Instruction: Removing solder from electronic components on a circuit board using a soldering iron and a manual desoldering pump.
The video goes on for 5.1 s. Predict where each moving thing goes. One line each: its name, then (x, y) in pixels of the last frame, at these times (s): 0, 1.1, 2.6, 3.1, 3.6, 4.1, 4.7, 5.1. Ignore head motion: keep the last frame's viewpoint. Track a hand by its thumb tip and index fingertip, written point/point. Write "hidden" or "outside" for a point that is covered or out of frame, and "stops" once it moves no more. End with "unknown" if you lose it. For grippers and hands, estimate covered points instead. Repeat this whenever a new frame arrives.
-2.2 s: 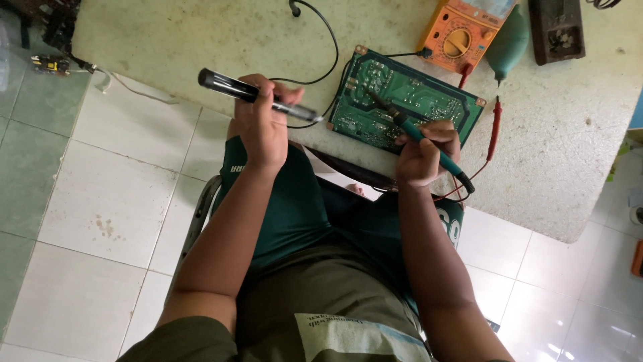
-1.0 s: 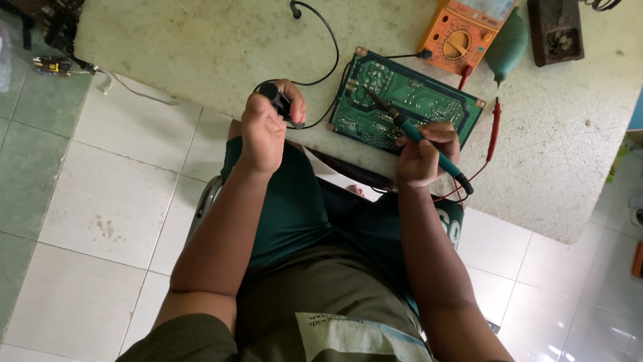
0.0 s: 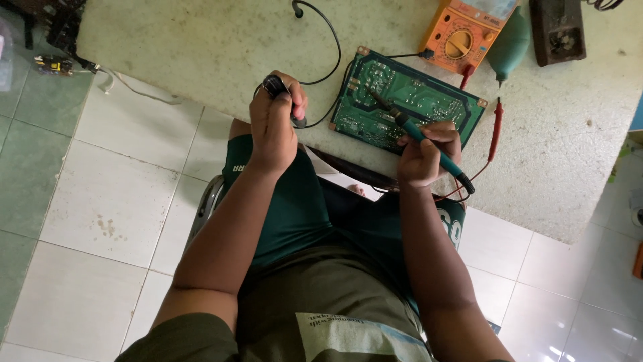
black desoldering pump: (282, 97) (257, 100) (289, 80) (291, 81) (289, 81) (274, 89) (268, 83) (284, 79)
left hand: (289, 98)/(299, 108) (278, 100)/(274, 95) (286, 70)/(289, 70) (292, 72)/(294, 71) (290, 74)/(296, 75) (272, 82)/(279, 82) (277, 81)/(229, 52) (297, 83)/(260, 58)

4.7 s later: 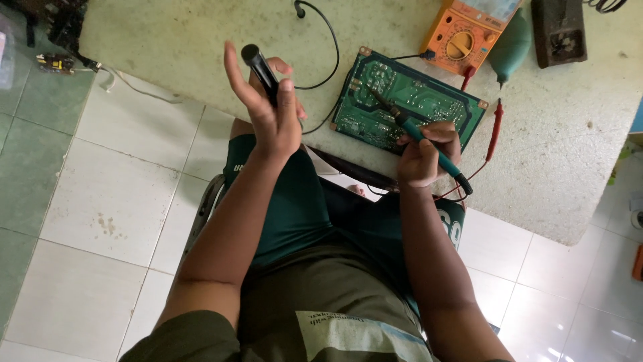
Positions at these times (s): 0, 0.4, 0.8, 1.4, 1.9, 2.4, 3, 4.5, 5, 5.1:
black desoldering pump: (269, 82) (285, 78) (296, 77) (296, 89) (280, 108) (288, 106) (284, 96) stops
teal soldering iron: (420, 138) (419, 138) (420, 138) (421, 139) (422, 138) (417, 147) (417, 164) (411, 161) stops
left hand: (279, 81)/(231, 52) (298, 82)/(262, 58) (321, 77)/(299, 69) (315, 92)/(302, 88) (295, 120)/(293, 94) (289, 105)/(281, 93) (280, 89)/(276, 83) (274, 93)/(268, 87) (279, 92)/(273, 87) (281, 92)/(273, 86)
right hand: (423, 144)/(423, 141) (424, 144)/(423, 140) (423, 143)/(423, 142) (425, 141)/(427, 142) (428, 143)/(431, 139) (416, 154)/(418, 142) (413, 164)/(417, 165) (403, 159)/(407, 157) stops

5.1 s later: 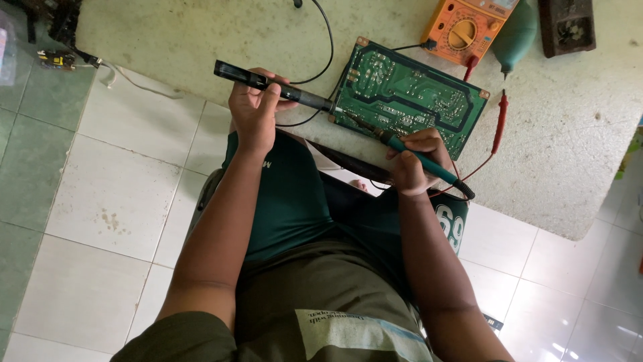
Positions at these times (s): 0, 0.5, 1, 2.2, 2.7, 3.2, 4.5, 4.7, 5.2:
black desoldering pump: (276, 88) (278, 88) (274, 86) (250, 84) (268, 85) (244, 84) (277, 88) stops
left hand: (276, 84)/(268, 78) (278, 84)/(271, 77) (270, 80)/(265, 75) (220, 83)/(258, 87) (263, 81)/(278, 94) (256, 90)/(258, 84) (277, 85)/(274, 78) stops

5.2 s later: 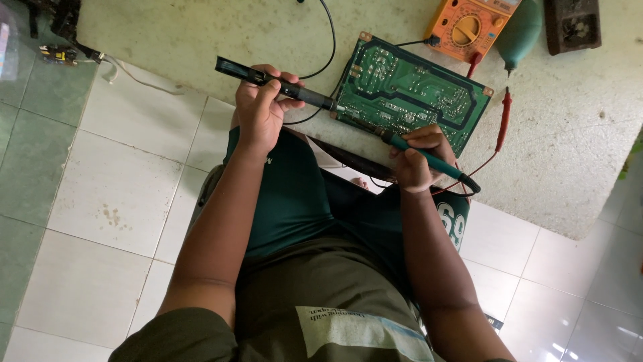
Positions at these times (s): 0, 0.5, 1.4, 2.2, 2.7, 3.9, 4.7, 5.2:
black desoldering pump: (278, 85) (278, 85) (276, 88) (264, 90) (249, 85) (278, 77) (232, 78) (319, 84)
teal soldering iron: (412, 151) (412, 151) (411, 151) (418, 155) (419, 152) (420, 152) (436, 164) (444, 190)
left hand: (279, 82)/(278, 75) (280, 84)/(279, 77) (280, 85)/(277, 78) (253, 82)/(257, 78) (260, 83)/(263, 87) (282, 77)/(300, 80) (252, 67)/(254, 74) (321, 74)/(326, 75)
right hand: (409, 151)/(410, 149) (409, 152)/(410, 149) (409, 151)/(409, 149) (415, 155)/(417, 156) (418, 155)/(419, 153) (419, 153)/(422, 151) (448, 173)/(449, 165) (438, 201)/(448, 204)

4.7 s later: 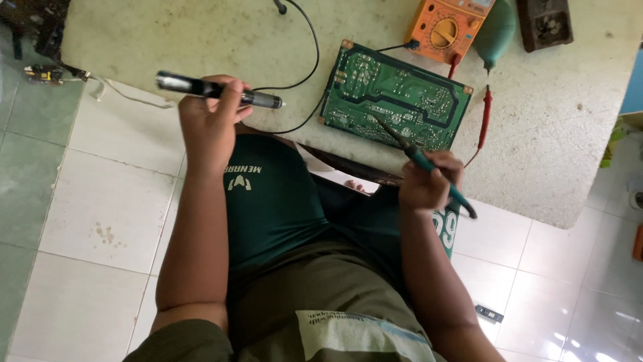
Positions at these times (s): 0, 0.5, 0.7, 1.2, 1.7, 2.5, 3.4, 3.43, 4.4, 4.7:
black desoldering pump: (219, 92) (306, 92) (304, 90) (311, 99) (313, 99) (314, 101) (317, 102) stops
teal soldering iron: (425, 164) (434, 189) (443, 206) (433, 187) (420, 186) (416, 185) stops
left hand: (238, 80)/(241, 86) (306, 83)/(312, 83) (301, 81)/(309, 81) (311, 93)/(311, 87) (316, 96)/(317, 91) (317, 95)/(317, 92) (324, 100)/(324, 95) stops
right hand: (437, 171)/(437, 164) (429, 199)/(439, 202) (442, 225)/(448, 219) (441, 207)/(444, 210) (428, 207)/(435, 209) (421, 204)/(429, 208) stops

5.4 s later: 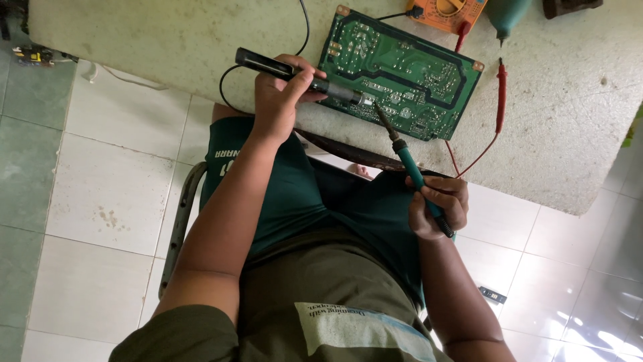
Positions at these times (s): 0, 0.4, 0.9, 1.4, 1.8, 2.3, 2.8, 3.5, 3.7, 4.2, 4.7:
black desoldering pump: (301, 79) (303, 80) (277, 90) (299, 113) (316, 114) (314, 108) (301, 105) (320, 87) (354, 76) (355, 87) (342, 92)
teal soldering iron: (413, 170) (413, 170) (440, 173) (440, 172) (437, 173) (436, 173) (444, 174) (490, 160) (490, 161) (474, 157) (470, 159)
left hand: (310, 74)/(312, 74) (311, 76)/(314, 74) (294, 94)/(294, 90) (260, 119)/(321, 134) (300, 117)/(337, 134) (317, 108)/(332, 126) (301, 101)/(320, 106) (325, 90)/(326, 78) (352, 78)/(352, 68) (356, 85)/(352, 77) (344, 86)/(341, 84)
right hand: (418, 190)/(425, 195) (419, 191)/(425, 194) (451, 196)/(453, 199) (450, 200)/(451, 198) (449, 198)/(452, 197) (445, 196)/(449, 195) (454, 195)/(458, 196) (514, 190)/(513, 181) (517, 189)/(510, 179) (495, 176)/(498, 173) (489, 176)/(494, 175)

